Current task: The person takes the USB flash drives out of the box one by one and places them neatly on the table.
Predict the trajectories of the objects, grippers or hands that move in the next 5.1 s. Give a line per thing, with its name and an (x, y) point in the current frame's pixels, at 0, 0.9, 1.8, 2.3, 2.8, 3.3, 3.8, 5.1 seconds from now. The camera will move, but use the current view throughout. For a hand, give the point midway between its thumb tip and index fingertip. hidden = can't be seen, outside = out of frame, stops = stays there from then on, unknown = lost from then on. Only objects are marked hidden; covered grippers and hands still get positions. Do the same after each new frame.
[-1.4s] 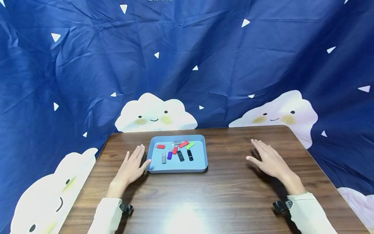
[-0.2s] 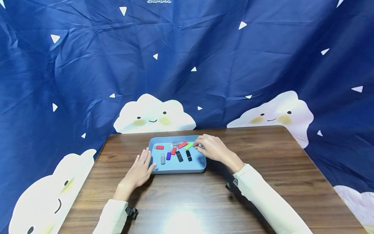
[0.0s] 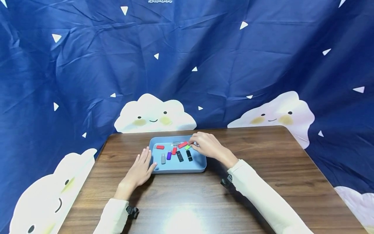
gray USB flash drive: (163, 159) (163, 159) (163, 159) (162, 158) (162, 156) (163, 155) (164, 153) (175, 147)
right hand: (194, 145) (180, 144) (165, 152) (165, 155) (164, 157) (168, 157) (169, 154) (178, 148)

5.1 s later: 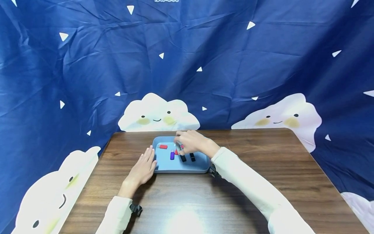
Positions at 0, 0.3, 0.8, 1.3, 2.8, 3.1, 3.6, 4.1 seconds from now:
gray USB flash drive: (179, 148) (184, 147) (192, 145) (202, 144) (217, 142) (219, 143) (221, 142) (223, 142)
right hand: (182, 149) (187, 148) (195, 146) (204, 144) (220, 141) (221, 141) (223, 141) (225, 142)

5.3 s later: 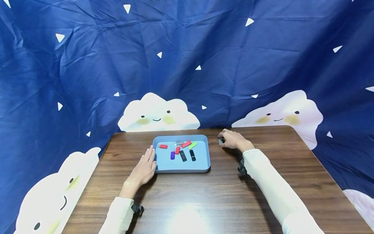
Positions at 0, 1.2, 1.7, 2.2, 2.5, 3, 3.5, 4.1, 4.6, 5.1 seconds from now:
right hand: (223, 141) (221, 139) (211, 137) (201, 137) (196, 138) (189, 140) (181, 144) (180, 146) (177, 154) (177, 155)

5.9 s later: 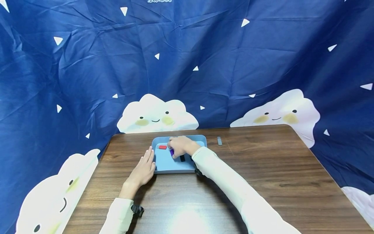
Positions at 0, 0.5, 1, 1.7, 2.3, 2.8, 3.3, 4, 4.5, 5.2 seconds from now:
purple USB flash drive: (172, 152) (175, 151) (180, 149) (189, 147) (197, 146) (206, 144) (214, 143) (222, 142) (225, 140) (227, 140)
right hand: (176, 153) (178, 151) (183, 150) (192, 147) (201, 147) (209, 145) (218, 143) (225, 142) (229, 141) (230, 141)

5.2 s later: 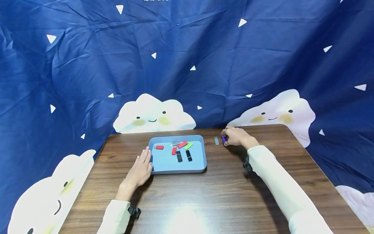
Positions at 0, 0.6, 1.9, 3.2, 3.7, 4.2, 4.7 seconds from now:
right hand: (227, 141) (227, 142) (223, 136) (192, 140) (187, 140) (180, 142) (178, 146)

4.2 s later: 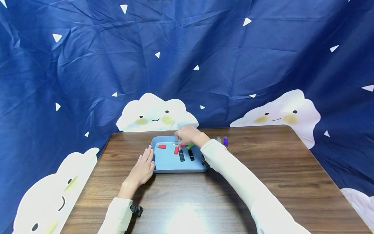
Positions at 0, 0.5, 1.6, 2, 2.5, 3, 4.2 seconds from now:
red USB flash drive: (176, 150) (176, 150) (176, 150) (176, 150) (175, 150) (178, 147) (196, 142)
right hand: (183, 142) (181, 145) (179, 150) (179, 152) (180, 152) (182, 149) (198, 142)

